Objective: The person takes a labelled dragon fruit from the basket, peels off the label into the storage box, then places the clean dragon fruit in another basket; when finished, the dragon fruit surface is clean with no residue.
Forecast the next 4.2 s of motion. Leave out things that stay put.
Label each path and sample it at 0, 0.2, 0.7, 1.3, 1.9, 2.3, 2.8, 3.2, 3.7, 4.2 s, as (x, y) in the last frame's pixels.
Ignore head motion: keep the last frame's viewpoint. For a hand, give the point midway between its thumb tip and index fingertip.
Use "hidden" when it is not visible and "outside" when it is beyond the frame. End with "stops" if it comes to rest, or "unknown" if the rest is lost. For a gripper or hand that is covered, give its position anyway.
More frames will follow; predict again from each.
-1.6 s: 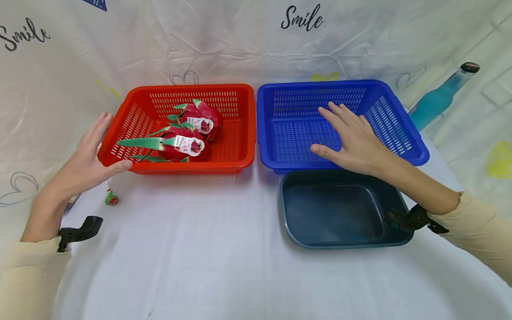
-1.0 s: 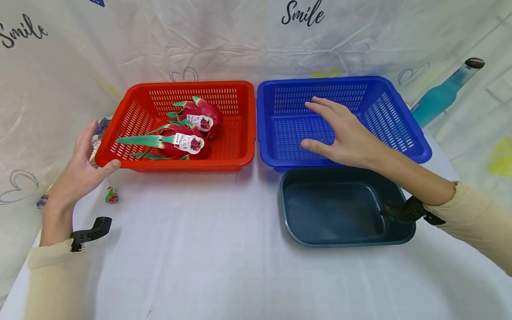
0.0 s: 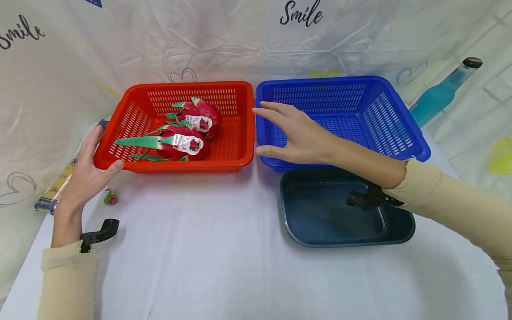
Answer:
right hand: (261, 132) (254, 132) (224, 133) (194, 124) (176, 120) (166, 121) (163, 117) (159, 112) (161, 126) (166, 132)

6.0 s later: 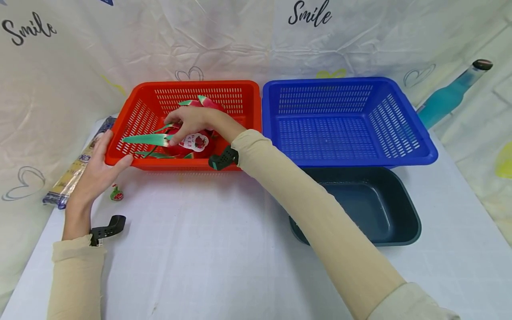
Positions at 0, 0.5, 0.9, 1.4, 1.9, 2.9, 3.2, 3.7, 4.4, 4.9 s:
dragon fruit with long green leaf: (186, 143) (186, 144) (185, 143) (186, 143) (185, 143) (185, 138) (182, 131) (177, 129) (196, 170) (208, 208)
white and red sticker label: (195, 142) (195, 142) (195, 142) (195, 142) (194, 142) (191, 137) (190, 131) (186, 133) (209, 174) (220, 211)
right hand: (172, 134) (172, 135) (171, 135) (171, 134) (171, 134) (168, 127) (164, 120) (153, 113) (170, 153) (186, 194)

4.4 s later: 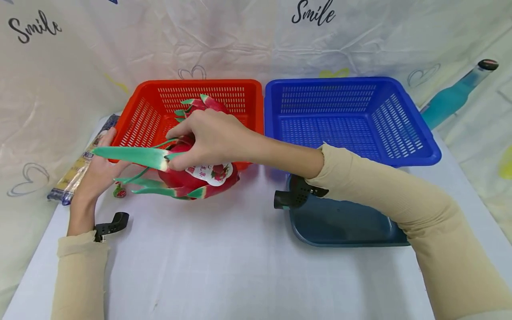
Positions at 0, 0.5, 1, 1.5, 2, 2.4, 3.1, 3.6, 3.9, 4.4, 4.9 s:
dragon fruit with long green leaf: (198, 168) (210, 206) (211, 216) (212, 223) stops
white and red sticker label: (210, 172) (221, 209) (222, 219) (220, 225) (218, 225) (214, 221) stops
left hand: (131, 139) (130, 139) (129, 139) (129, 139) (129, 139) (129, 139) (140, 144) (203, 210) (214, 214) (215, 217) unknown
right hand: (173, 151) (188, 192) (194, 207) (194, 217) (192, 215) (196, 214) (210, 214) (222, 220) (225, 223) stops

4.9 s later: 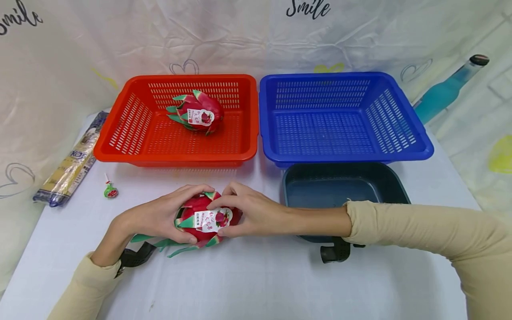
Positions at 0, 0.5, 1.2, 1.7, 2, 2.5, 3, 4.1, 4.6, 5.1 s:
right hand: (221, 224) (218, 221) (220, 217) (220, 215) (220, 214) (222, 215) (222, 216) (224, 218) (224, 217) (228, 213)

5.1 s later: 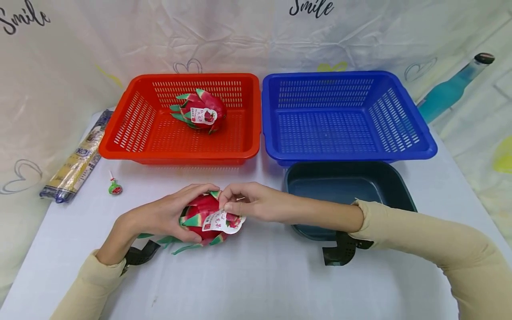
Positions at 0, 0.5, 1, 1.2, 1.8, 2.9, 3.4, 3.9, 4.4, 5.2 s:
white and red sticker label: (223, 221) (280, 205) (301, 192) (303, 196) (307, 192) stops
right hand: (230, 211) (280, 196) (302, 186) (304, 190) (311, 189) stops

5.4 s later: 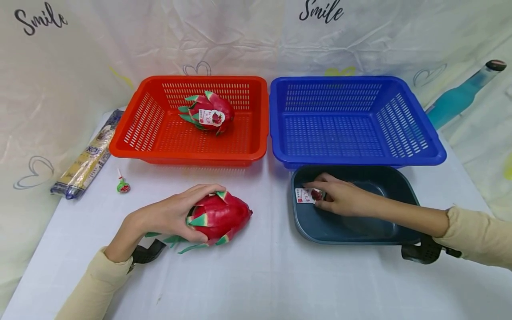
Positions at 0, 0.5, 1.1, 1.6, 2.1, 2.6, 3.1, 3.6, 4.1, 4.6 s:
right hand: (317, 196) (321, 197) (330, 192) (358, 168) (419, 127) (422, 132) stops

